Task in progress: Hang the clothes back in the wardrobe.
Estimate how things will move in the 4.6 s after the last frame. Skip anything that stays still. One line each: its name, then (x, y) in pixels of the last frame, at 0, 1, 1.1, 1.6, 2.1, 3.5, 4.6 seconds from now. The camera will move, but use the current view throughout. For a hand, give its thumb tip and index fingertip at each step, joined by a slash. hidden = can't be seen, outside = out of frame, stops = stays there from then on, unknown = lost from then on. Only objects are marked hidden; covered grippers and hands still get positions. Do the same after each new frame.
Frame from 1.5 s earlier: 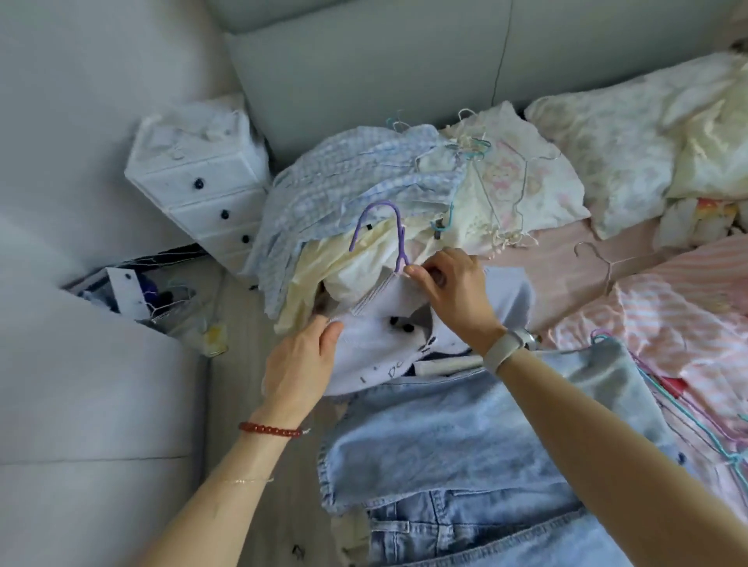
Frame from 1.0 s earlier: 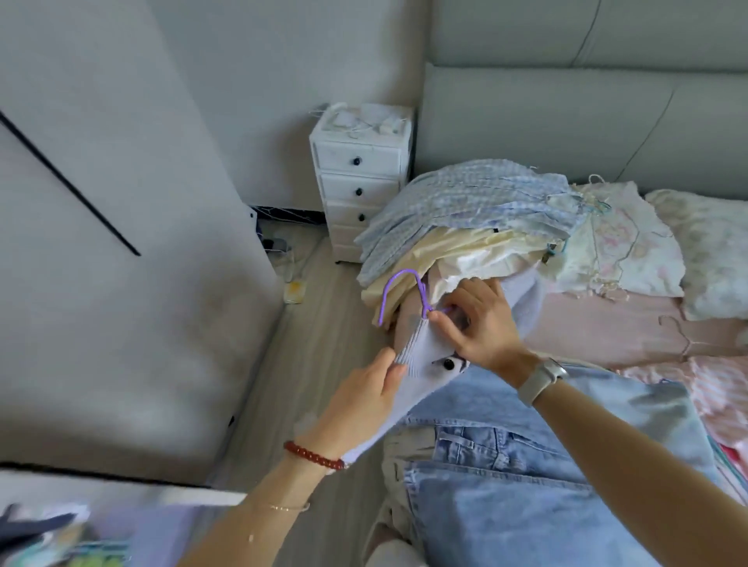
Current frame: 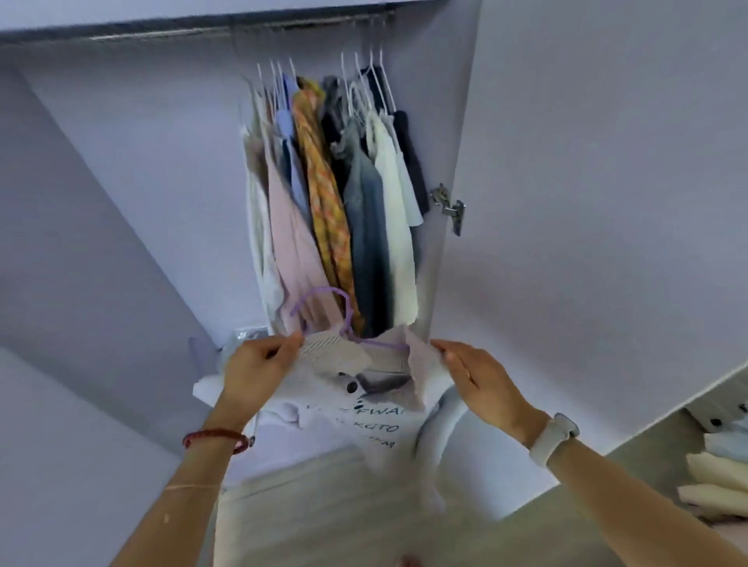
lavender lettered sweater on purple hanger: (368, 409) (152, 274) (145, 239) (183, 197) (193, 227) stops
left hand: (297, 329)/(286, 363) (71, 145)/(53, 109) (62, 109)/(38, 55) (69, 90)/(16, 3) (259, 272)/(263, 237) outside unknown
right hand: (443, 351)/(428, 339) (229, 200)/(235, 213) (216, 162)/(226, 174) (218, 145)/(234, 147) (314, 277)/(322, 249) unknown

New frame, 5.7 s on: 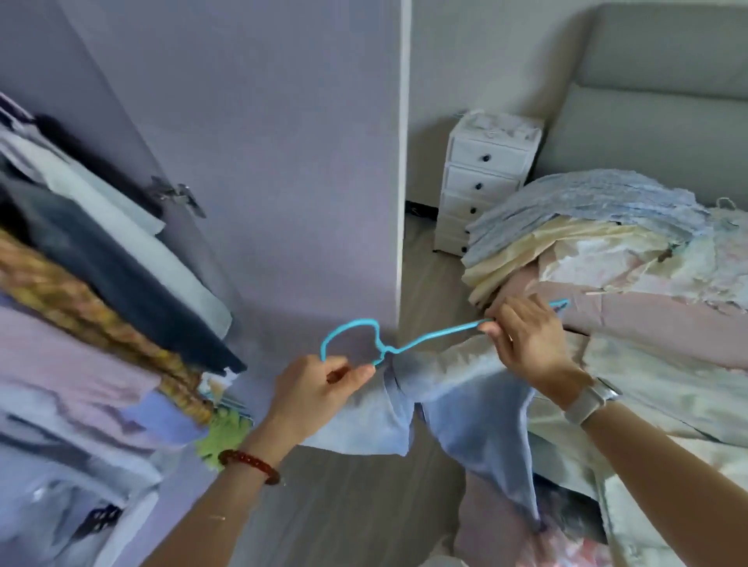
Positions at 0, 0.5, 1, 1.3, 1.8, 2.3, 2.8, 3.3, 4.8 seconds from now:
blue jeans on turquoise hanger: (450, 403) (312, 519) (350, 512) (395, 485) (229, 552) outside outside outside hidden
left hand: (371, 367)/(330, 394) (225, 401)/(197, 342) (287, 357)/(288, 328) (345, 347)/(340, 360) (139, 437)/(118, 480) outside unknown
right hand: (484, 304)/(495, 314) (355, 360)/(379, 366) (417, 356)/(433, 366) (473, 373)/(486, 384) (268, 412)/(284, 411) outside outside outside (515, 461)/(515, 433)

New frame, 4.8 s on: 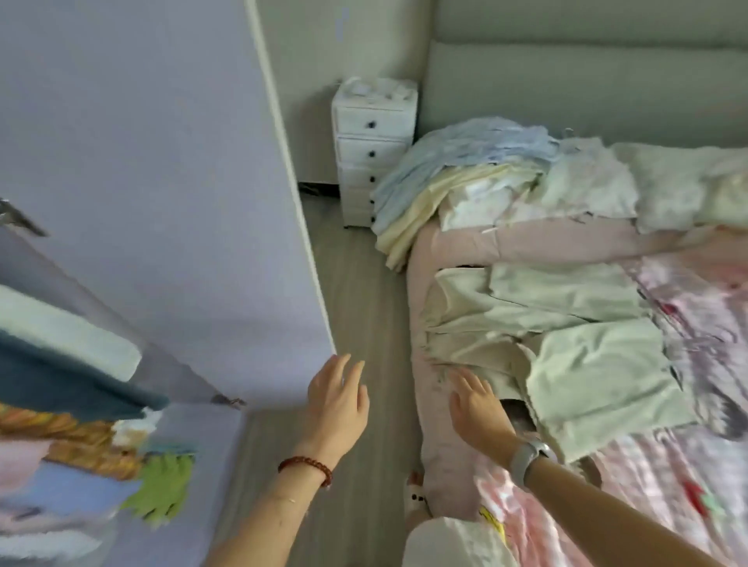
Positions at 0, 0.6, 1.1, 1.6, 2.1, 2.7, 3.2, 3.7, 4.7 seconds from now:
beige trousers on pale hanger: (561, 345) (582, 325) (592, 326) (624, 303) (578, 279) (296, 458) outside outside outside
left hand: (361, 386)/(358, 362) (566, 346)/(556, 321) (558, 327)/(551, 331) (529, 289)/(524, 282) (484, 170)/(480, 174) (174, 323)/(194, 346) outside unknown
right hand: (453, 390)/(448, 366) (693, 399)/(700, 398) (716, 375)/(705, 385) (736, 284)/(737, 307) (657, 184)/(657, 213) (398, 238)/(411, 254) outside unknown

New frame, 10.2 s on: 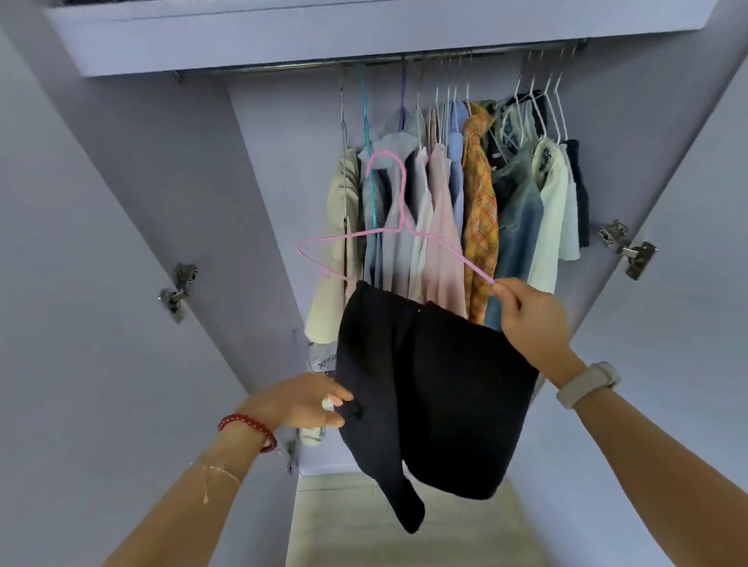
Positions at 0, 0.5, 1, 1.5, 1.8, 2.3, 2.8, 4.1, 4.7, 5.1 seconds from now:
black trousers on pink hanger: (427, 392) (385, 377) (250, 290) (296, 253) (298, 258) (294, 197) stops
left hand: (344, 410)/(354, 392) (335, 323)/(331, 292) (200, 161)/(182, 119) (223, 113)/(197, 46) (222, 122)/(197, 58) (394, 332)/(405, 305) outside outside outside outside
right hand: (498, 284)/(490, 285) (389, 262)/(377, 277) (295, 183)/(279, 174) (312, 168)/(307, 166) (308, 184)/(307, 180) (448, 338)/(454, 317) outside unknown

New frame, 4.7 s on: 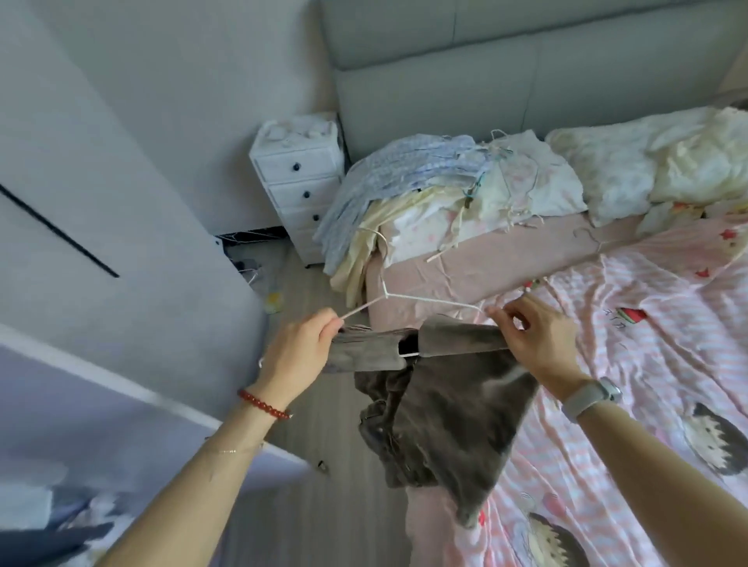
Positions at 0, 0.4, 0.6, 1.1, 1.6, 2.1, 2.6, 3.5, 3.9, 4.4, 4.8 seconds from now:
grey camouflage trousers on white hanger: (444, 397) outside outside hidden hidden hidden hidden hidden hidden hidden hidden
left hand: (336, 318)/(336, 331) (104, 490)/(96, 532) outside unknown
right hand: (492, 304)/(508, 323) (303, 364)/(329, 384) (171, 516)/(184, 498) outside unknown

